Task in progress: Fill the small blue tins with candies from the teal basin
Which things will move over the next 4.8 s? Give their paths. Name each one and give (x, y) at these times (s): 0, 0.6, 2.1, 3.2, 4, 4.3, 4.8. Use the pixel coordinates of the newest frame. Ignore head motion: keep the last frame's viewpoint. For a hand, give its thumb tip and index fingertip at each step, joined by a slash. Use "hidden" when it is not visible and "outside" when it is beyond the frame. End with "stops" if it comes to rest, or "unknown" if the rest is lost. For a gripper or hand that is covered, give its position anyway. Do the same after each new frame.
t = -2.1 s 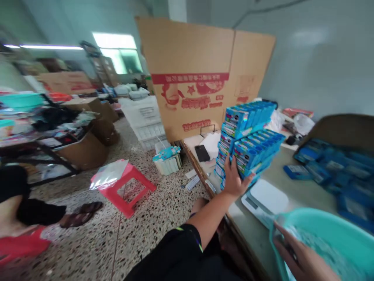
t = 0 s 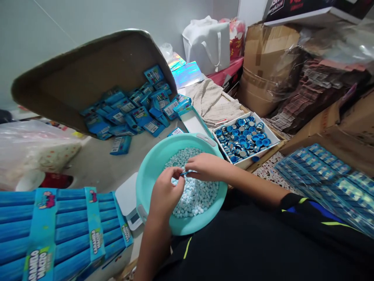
left hand: (180, 177)/(183, 173) (186, 176)/(187, 172) (189, 178)/(189, 175) (185, 177)/(187, 173) (185, 177)/(186, 176) (186, 177)/(186, 177) (182, 177)/(183, 176)
right hand: (188, 176)/(189, 173) (189, 174)/(190, 172) (188, 176)/(188, 174) (187, 182)/(189, 175) (189, 184)/(191, 176) (189, 185)/(192, 176) (188, 181)/(193, 177)

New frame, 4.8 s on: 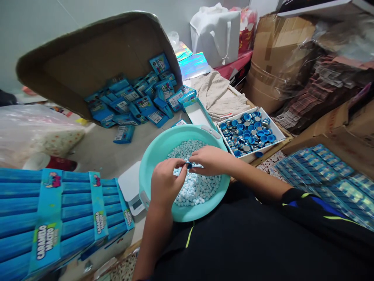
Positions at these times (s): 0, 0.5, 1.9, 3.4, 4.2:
left hand: (185, 166)/(185, 166) (186, 167)/(185, 165) (188, 169)/(186, 177) (187, 168)/(188, 174) (190, 178)/(190, 175)
right hand: (190, 172)/(195, 168) (192, 165)/(196, 166) (194, 165)/(199, 167) (192, 170)/(195, 171) (232, 126)/(231, 128)

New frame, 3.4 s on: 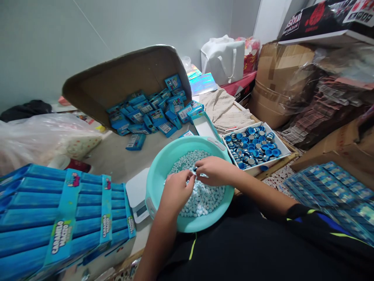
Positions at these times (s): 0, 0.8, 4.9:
empty blue cardboard display tray: (205, 127) (205, 127) outside
left hand: (193, 176)/(194, 183) (195, 187)/(195, 184) unknown
right hand: (198, 179)/(201, 180) (238, 138)/(237, 140) outside/(0, 258)

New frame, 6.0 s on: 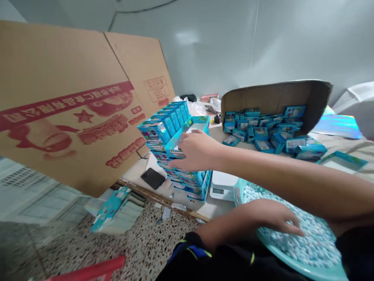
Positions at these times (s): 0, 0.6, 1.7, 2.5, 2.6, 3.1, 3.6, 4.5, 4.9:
small blue candy tin with round opening: hidden (298, 138) (272, 165) (267, 170) (269, 170) (275, 174) (272, 171) (274, 168) (283, 183)
small blue candy tin: hidden hidden (328, 142) (301, 145) (294, 154) (304, 152) stops
handful of white and blue candies: hidden hidden hidden hidden hidden hidden hidden (277, 191) (289, 167)
left hand: (308, 242)/(297, 237) (292, 242)/(281, 224) (278, 169)/(269, 159) (267, 175)/(264, 166) (268, 176)/(266, 166) (271, 179)/(266, 167) (271, 177)/(267, 166) (272, 175)/(273, 160) (279, 191)/(283, 181)
right hand: (173, 163)/(185, 155) (280, 143)/(285, 136) (291, 159)/(284, 160) (288, 139)/(296, 135) (282, 148)/(291, 144) (286, 179)/(293, 181) (282, 238)/(288, 214) (278, 204)/(268, 193) (278, 165)/(280, 161)

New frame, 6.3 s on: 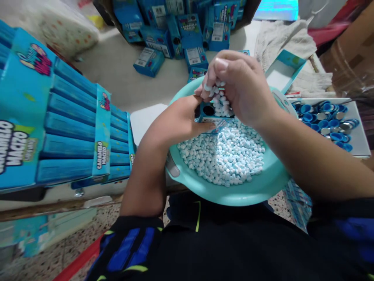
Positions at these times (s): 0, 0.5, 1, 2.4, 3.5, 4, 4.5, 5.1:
small blue candy tin with round opening: (214, 114) (206, 101) (195, 91) (194, 98) (185, 81) (186, 83) (188, 86) (189, 87)
handful of white and blue candies: (219, 99) (215, 88) (199, 82) hidden hidden hidden hidden hidden
left hand: (216, 127)/(215, 108) (209, 115)/(202, 102) (205, 106)/(188, 99) (202, 110)/(193, 102) (195, 93)/(180, 86) (194, 93)/(180, 85) (197, 96)/(183, 87) (197, 97)/(184, 88)
right hand: (207, 62)/(215, 87) (227, 38)/(211, 83) (208, 79)/(204, 74) (201, 93)/(190, 96) (197, 127)/(196, 127) (188, 151)/(183, 128) (191, 161)/(177, 131) (194, 171)/(176, 140)

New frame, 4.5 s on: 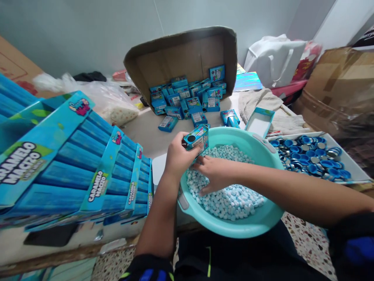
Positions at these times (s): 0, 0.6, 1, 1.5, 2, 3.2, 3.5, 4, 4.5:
right hand: (202, 195)/(190, 169) (205, 205)/(190, 177) (211, 209)/(193, 181) (214, 218)/(194, 184) (212, 211)/(198, 185) (202, 164)/(207, 156) (199, 166)/(208, 157) (200, 194)/(206, 181) (221, 212)/(201, 183)

